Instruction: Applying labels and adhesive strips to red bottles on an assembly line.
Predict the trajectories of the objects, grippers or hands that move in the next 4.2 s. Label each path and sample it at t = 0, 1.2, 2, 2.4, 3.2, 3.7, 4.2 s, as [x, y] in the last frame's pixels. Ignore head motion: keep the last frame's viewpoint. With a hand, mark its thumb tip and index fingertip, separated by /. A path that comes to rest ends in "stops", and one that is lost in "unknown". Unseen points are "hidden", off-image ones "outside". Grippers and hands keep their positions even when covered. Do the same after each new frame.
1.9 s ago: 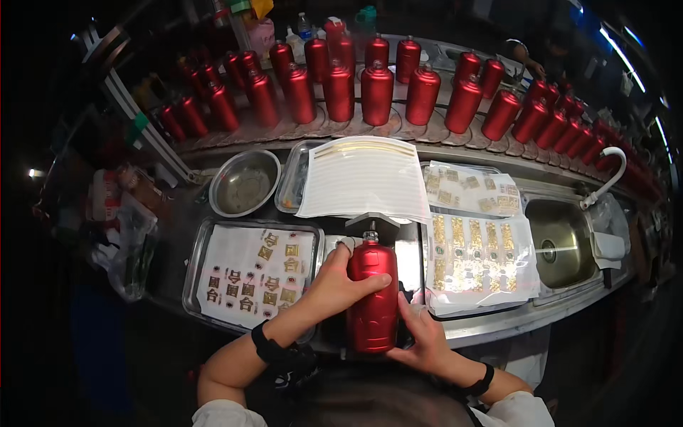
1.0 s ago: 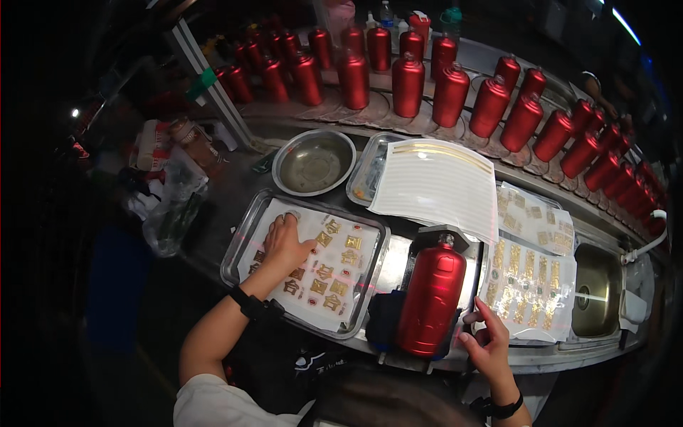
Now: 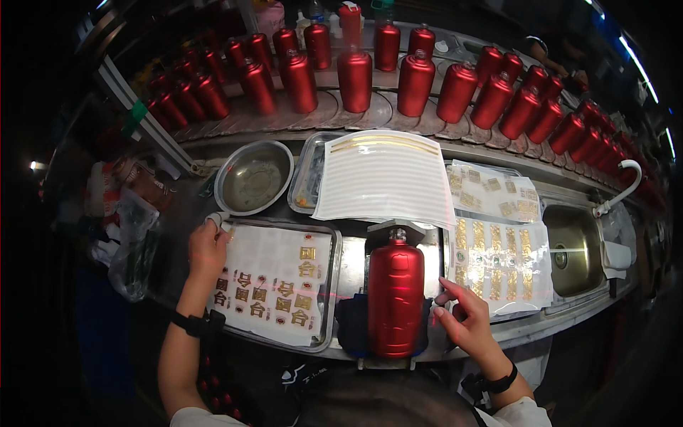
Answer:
gold character decal: [224, 227] [379, 290] stops
plain red bottle: hidden [487, 96] [482, 105] [318, 98] [171, 205] stops
plain red bottle: hidden hidden hidden hidden [362, 85] [392, 87] [427, 99]
blue squeegee card: hidden [477, 202] [495, 113] [374, 121] [385, 103] [399, 99] [441, 111]
left hand: [226, 234]/[224, 220] [308, 253]/[303, 225] [270, 224]/[267, 208] [337, 140]/[279, 62] [177, 196]/[155, 200] [168, 184]/[144, 179] [288, 103]/[266, 80]
right hand: [438, 313]/[444, 280] [460, 161]/[475, 132] [487, 80]/[496, 84] [328, 64]/[341, 60] [364, 72]/[381, 53] [384, 78]/[411, 67] [420, 88]/[447, 76]

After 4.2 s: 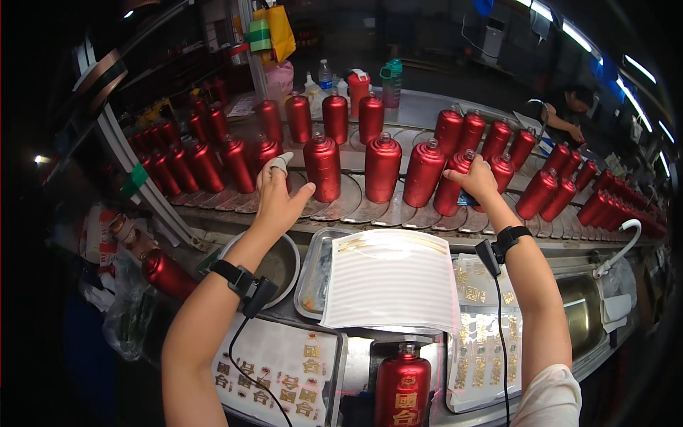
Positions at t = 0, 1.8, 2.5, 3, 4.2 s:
plain red bottle: [454, 184] [150, 309] [163, 311] stops
blue squeegee card: [467, 197] [502, 348] [459, 420] hidden hidden
left hand: [308, 187]/[284, 154] [161, 303]/[137, 300] [215, 371]/[195, 342] [396, 375]/[375, 342] unknown
right hand: [448, 173]/[475, 157] [468, 305]/[467, 270] [451, 385]/[455, 360] [407, 404]/[431, 361] [413, 409]/[422, 368]

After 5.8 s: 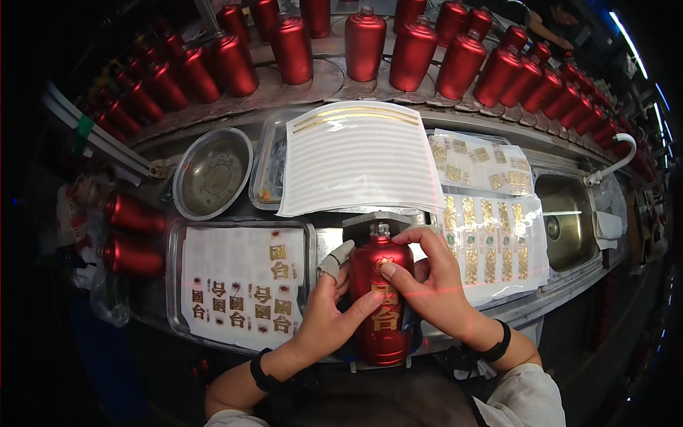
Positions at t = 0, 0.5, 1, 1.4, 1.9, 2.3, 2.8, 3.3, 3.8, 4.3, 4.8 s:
right hand: [384, 269]/[398, 242] [377, 266]/[393, 240] [380, 262]/[391, 240] [386, 260]/[395, 239] [377, 259]/[391, 234] [404, 291]/[411, 250] [399, 298]/[412, 250] [389, 275]/[408, 248] [393, 310]/[411, 257] [385, 320]/[412, 257] [422, 279]/[425, 250]

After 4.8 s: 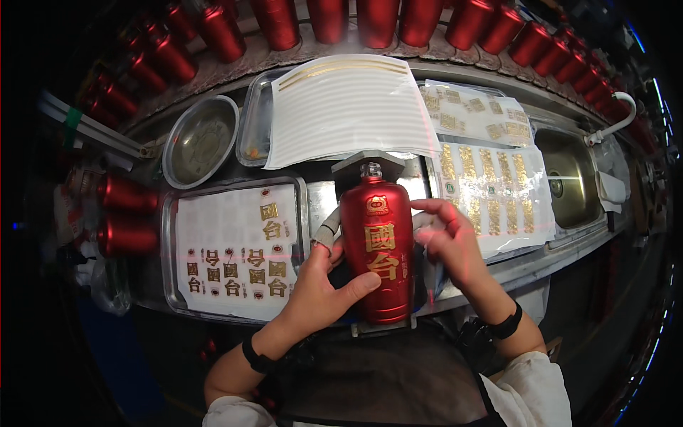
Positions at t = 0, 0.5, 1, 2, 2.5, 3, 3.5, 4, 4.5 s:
blue squeegee card: [431, 273] [383, 215] [397, 212] [444, 228] [450, 261] [420, 279] [417, 274] [419, 282] [419, 276]
left hand: [376, 280]/[345, 219] [379, 285]/[351, 244] [382, 282]/[355, 245] [373, 274]/[346, 221] [389, 307]/[398, 275] [368, 269]/[372, 234] [355, 238]/[361, 206] [368, 268]/[378, 239] [360, 257]/[367, 226]
right hand: [424, 230]/[425, 200] [381, 214]/[379, 188] [400, 209]/[401, 186] [430, 237]/[444, 230] [445, 256]/[457, 243] [414, 278]/[425, 263] stops

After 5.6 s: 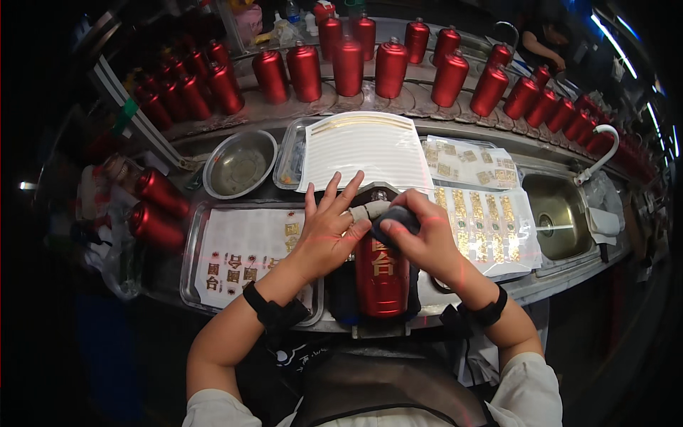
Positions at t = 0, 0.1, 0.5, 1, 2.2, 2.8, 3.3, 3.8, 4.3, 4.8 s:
blue squeegee card: [395, 223] [393, 204] [426, 280] [448, 254] [491, 252] [399, 291] [475, 256] [526, 263] [531, 257] hidden
gold strip decal with green seal: [510, 227] [510, 227] [510, 227] [510, 227] [510, 227] [510, 227] [510, 227] [507, 220] [514, 213] [432, 314]
left hand: [369, 229]/[366, 220] [361, 217]/[353, 222] [290, 348]/[293, 349] [308, 330]/[310, 338] [264, 360]/[266, 362] [354, 290]/[358, 248] [362, 297]/[350, 244] [329, 275]/[309, 230] [355, 277]/[345, 225] [398, 331]/[425, 271]
right hand: [388, 221]/[395, 211] [392, 200]/[398, 192] [421, 292]/[423, 276] [444, 258]/[448, 245] [493, 246]/[495, 228] [396, 288]/[399, 271] [473, 250]/[477, 238] [523, 239]/[535, 233] [533, 220]/[535, 221] [483, 314]/[483, 308]

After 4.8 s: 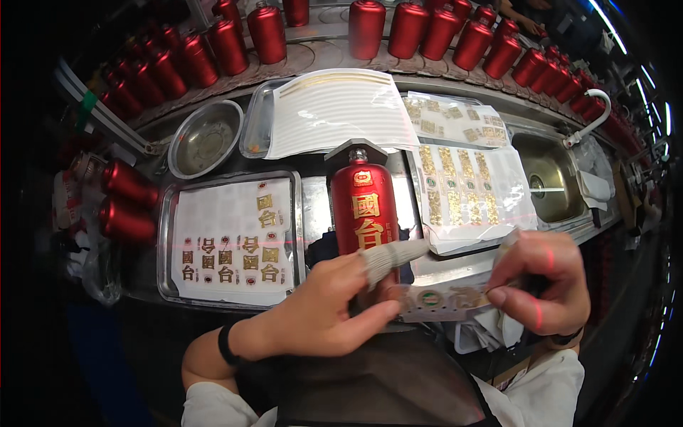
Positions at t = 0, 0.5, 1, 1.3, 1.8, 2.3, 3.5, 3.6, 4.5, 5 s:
blue squeegee card: hidden hidden hidden hidden [549, 215] [565, 195] hidden hidden hidden hidden
gold strip decal with green seal: [432, 299] [367, 263] [374, 259] [413, 241] [532, 185] [550, 178] [369, 263] stops
left hand: [393, 318]/[420, 246] [322, 269]/[313, 227] [320, 272]/[314, 231] [319, 271]/[313, 223] [285, 262]/[278, 225] [291, 242]/[289, 210] [322, 265]/[318, 236] [323, 264]/[319, 236] [356, 266]/[328, 211] [352, 266]/[328, 212]
right hand: [491, 297]/[491, 291] [412, 260]/[412, 260] [418, 261]/[421, 263] [460, 228]/[459, 230] [543, 203]/[550, 200] [558, 171]/[560, 172] [412, 253]/[413, 255] [411, 253]/[413, 254] [390, 258]/[399, 221] [388, 265]/[400, 223]

